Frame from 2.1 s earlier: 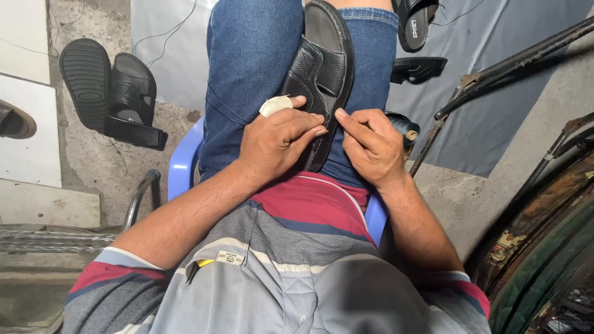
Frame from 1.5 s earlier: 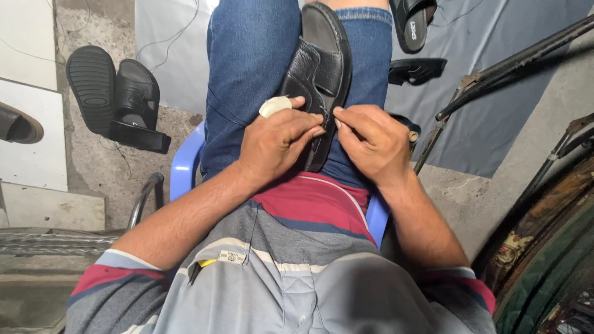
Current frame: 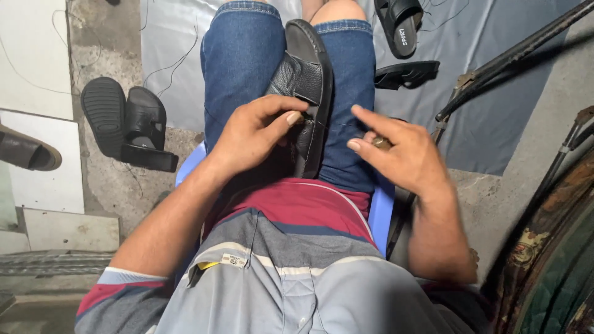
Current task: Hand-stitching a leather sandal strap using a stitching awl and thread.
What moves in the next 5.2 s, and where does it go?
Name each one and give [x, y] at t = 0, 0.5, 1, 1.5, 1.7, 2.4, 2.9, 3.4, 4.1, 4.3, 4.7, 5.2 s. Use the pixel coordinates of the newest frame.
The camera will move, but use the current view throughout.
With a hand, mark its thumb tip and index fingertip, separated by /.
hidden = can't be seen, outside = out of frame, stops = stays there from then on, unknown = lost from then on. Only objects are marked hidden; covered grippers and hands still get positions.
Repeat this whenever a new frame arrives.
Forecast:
black leather sandal: [305, 95] [305, 95] [304, 94] [299, 97] [299, 97] [303, 96] [305, 97] [317, 102] [293, 102] [300, 101] stops
brass-handled stitching awl: [381, 143] [360, 128] [460, 139] [355, 139] [357, 143] [362, 121] [364, 122] [385, 139] [350, 127] [340, 123] [322, 117] [322, 116]
dark stitching thread: [322, 124] [315, 119] [317, 120] [319, 123] [314, 137] [324, 107] [325, 119] [334, 130] [266, 122] [206, 112] [213, 121] [216, 124]
left hand: [295, 115]/[307, 105] [289, 141]/[300, 109] [292, 126]/[294, 120] [279, 141]/[278, 142] [279, 151]/[278, 150] [311, 135]/[308, 103] [302, 133]/[308, 104] [286, 139]/[296, 140] [204, 104]/[200, 80] [295, 136]/[293, 113] [306, 134]/[308, 124] [309, 132]/[310, 128]
right hand: [357, 146]/[353, 111] [333, 125]/[330, 120] [511, 89]/[513, 115] [335, 129]/[330, 126] [332, 140]/[330, 135] [343, 109]/[335, 105] [342, 113]/[341, 116] [360, 130]/[359, 126] [351, 125]/[339, 103] [337, 131]/[324, 115] [342, 127]/[326, 116] [343, 130]/[325, 117]

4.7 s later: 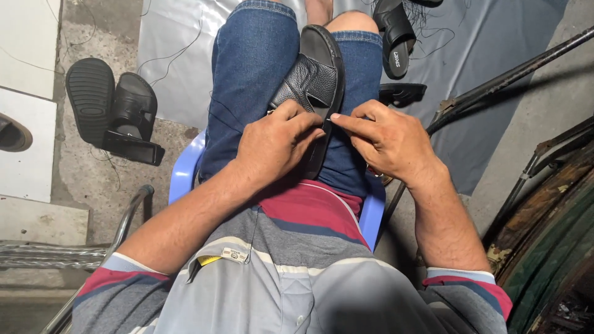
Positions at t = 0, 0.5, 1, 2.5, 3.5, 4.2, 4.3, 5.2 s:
brass-handled stitching awl: [332, 120] [333, 119] [333, 119] [336, 119] [374, 126] [376, 132] [377, 127] [527, 122]
dark stitching thread: [228, 113] [229, 117] [230, 113] [235, 115] [330, 121] [339, 123] [339, 121] [333, 119]
left hand: [318, 134]/[321, 124] [319, 132]/[320, 129] [320, 130]/[323, 125] [319, 119]/[323, 103] [307, 139]/[308, 116] [307, 142]/[315, 115] [307, 140]/[316, 114] [305, 127]/[307, 120]
right hand: [350, 130]/[337, 119] [352, 133]/[335, 120] [351, 128]/[334, 118] [341, 128]/[335, 119] [349, 124]/[352, 114] [355, 126]/[357, 117] [354, 122]/[355, 118] [582, 98]/[573, 94]

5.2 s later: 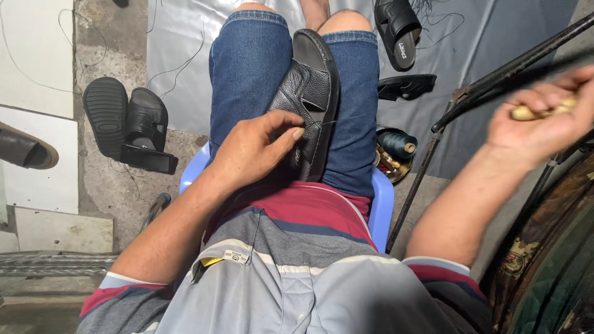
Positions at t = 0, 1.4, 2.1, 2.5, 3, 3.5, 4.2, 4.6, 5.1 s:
brass-handled stitching awl: [538, 110] [365, 128] [329, 121] [328, 119] [328, 119] [328, 120] [327, 118] [328, 119] [355, 122]
dark stitching thread: [329, 122] [331, 125] [294, 120] [227, 93] [234, 104] [237, 107] [312, 118] [322, 124] [322, 117]
left hand: [299, 133]/[302, 125] [313, 135]/[319, 115] [267, 112]/[264, 93] [314, 130]/[314, 120] [317, 130]/[317, 125] [318, 130]/[319, 124] [300, 130]/[301, 129] [321, 139]/[327, 132] [314, 131]/[322, 110]
right hand: outside/[588, 77] [346, 124]/[343, 125] [352, 131]/[332, 120] [350, 130]/[331, 119] [350, 134]/[331, 121] [346, 128]/[331, 119] [339, 126]/[331, 121] stops

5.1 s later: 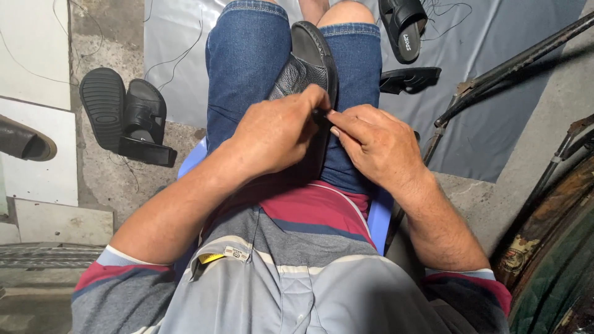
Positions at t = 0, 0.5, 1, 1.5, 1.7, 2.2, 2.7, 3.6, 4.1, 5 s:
black leather sandal: [308, 91] [309, 98] [308, 101] [305, 105] [302, 104] [302, 104] [305, 101] [303, 101] [304, 102] [307, 96]
brass-handled stitching awl: [354, 119] [383, 123] [354, 134] [467, 103] [556, 101] [363, 115] [366, 124] [340, 118] [325, 115] [326, 114]
dark stitching thread: [320, 113] [330, 119] [315, 126] [316, 114] [323, 118] [323, 111] [323, 114] [278, 102] [215, 93] [227, 98]
left hand: [312, 128]/[321, 106] [298, 112]/[297, 103] [297, 137]/[304, 109] [286, 118]/[291, 119] [278, 140]/[282, 149] [287, 167]/[286, 166] [311, 132]/[309, 113] [17, 70]/outside [312, 124]/[312, 116] [319, 127]/[318, 122]
right hand: [336, 126]/[327, 116] [356, 130]/[356, 98] [330, 132]/[320, 126] [538, 48]/[534, 62] outside [340, 108]/[338, 105] [341, 117]/[333, 111] [358, 126]/[344, 103] [347, 126]/[330, 114] [343, 121]/[330, 113]

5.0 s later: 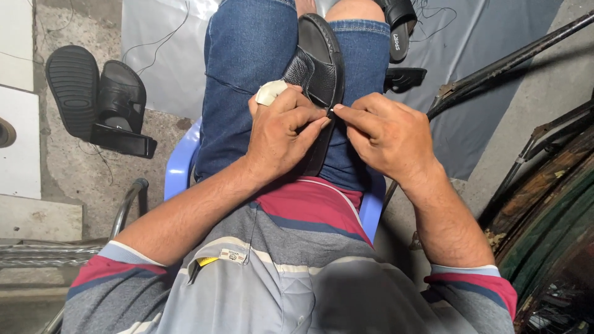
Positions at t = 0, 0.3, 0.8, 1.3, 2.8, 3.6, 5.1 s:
brass-handled stitching awl: [333, 109] [332, 110] [335, 109] hidden [333, 111] [333, 110] [366, 126]
dark stitching thread: [230, 87] [226, 86] [323, 111] [235, 89] [235, 98] [238, 99] [327, 116]
left hand: [325, 122]/[324, 117] [319, 123]/[320, 121] [318, 122]/[326, 119] [317, 123]/[327, 100] [314, 128]/[315, 119] [318, 127]/[317, 119] [287, 117]/[300, 95]
right hand: [350, 117]/[337, 108] [345, 121]/[335, 112] [345, 119]/[337, 110] [343, 118]/[336, 108] [356, 123]/[339, 113] [345, 115]/[335, 109] [336, 128]/[337, 127]

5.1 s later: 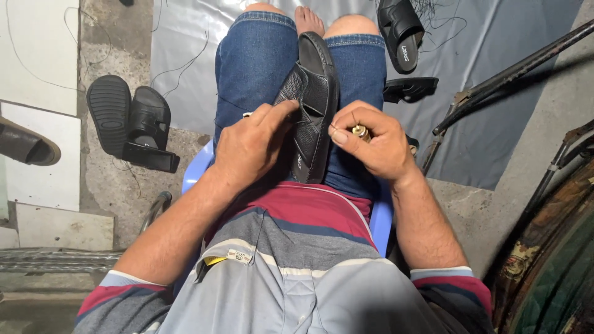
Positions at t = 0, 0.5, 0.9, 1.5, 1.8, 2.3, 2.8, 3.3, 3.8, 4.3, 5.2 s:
brass-handled stitching awl: [360, 132] [345, 120] [574, 89] [366, 123] [368, 125] [359, 133] [334, 117] stops
dark stitching thread: [323, 123] [312, 116] [332, 121] [329, 117] [328, 117] [318, 123] [292, 122] [228, 123] [233, 125] [232, 125] [311, 126]
left hand: [286, 126]/[297, 105] [305, 126]/[305, 96] [282, 140]/[280, 135] [298, 156]/[306, 106] [313, 125]/[318, 118] [300, 135]/[304, 132] [262, 119]/[264, 107] [318, 128]/[318, 124] [324, 125]/[327, 122] [322, 126]/[324, 120] [294, 151]/[296, 149]
right hand: [331, 134]/[333, 134] [321, 117]/[317, 114] [568, 68]/[555, 43] [343, 119]/[342, 113] [343, 117]/[339, 113] [332, 134]/[325, 122] [354, 127]/[341, 116] [357, 125]/[338, 114] [352, 128]/[336, 113] [349, 123]/[337, 113] [342, 123]/[336, 120]

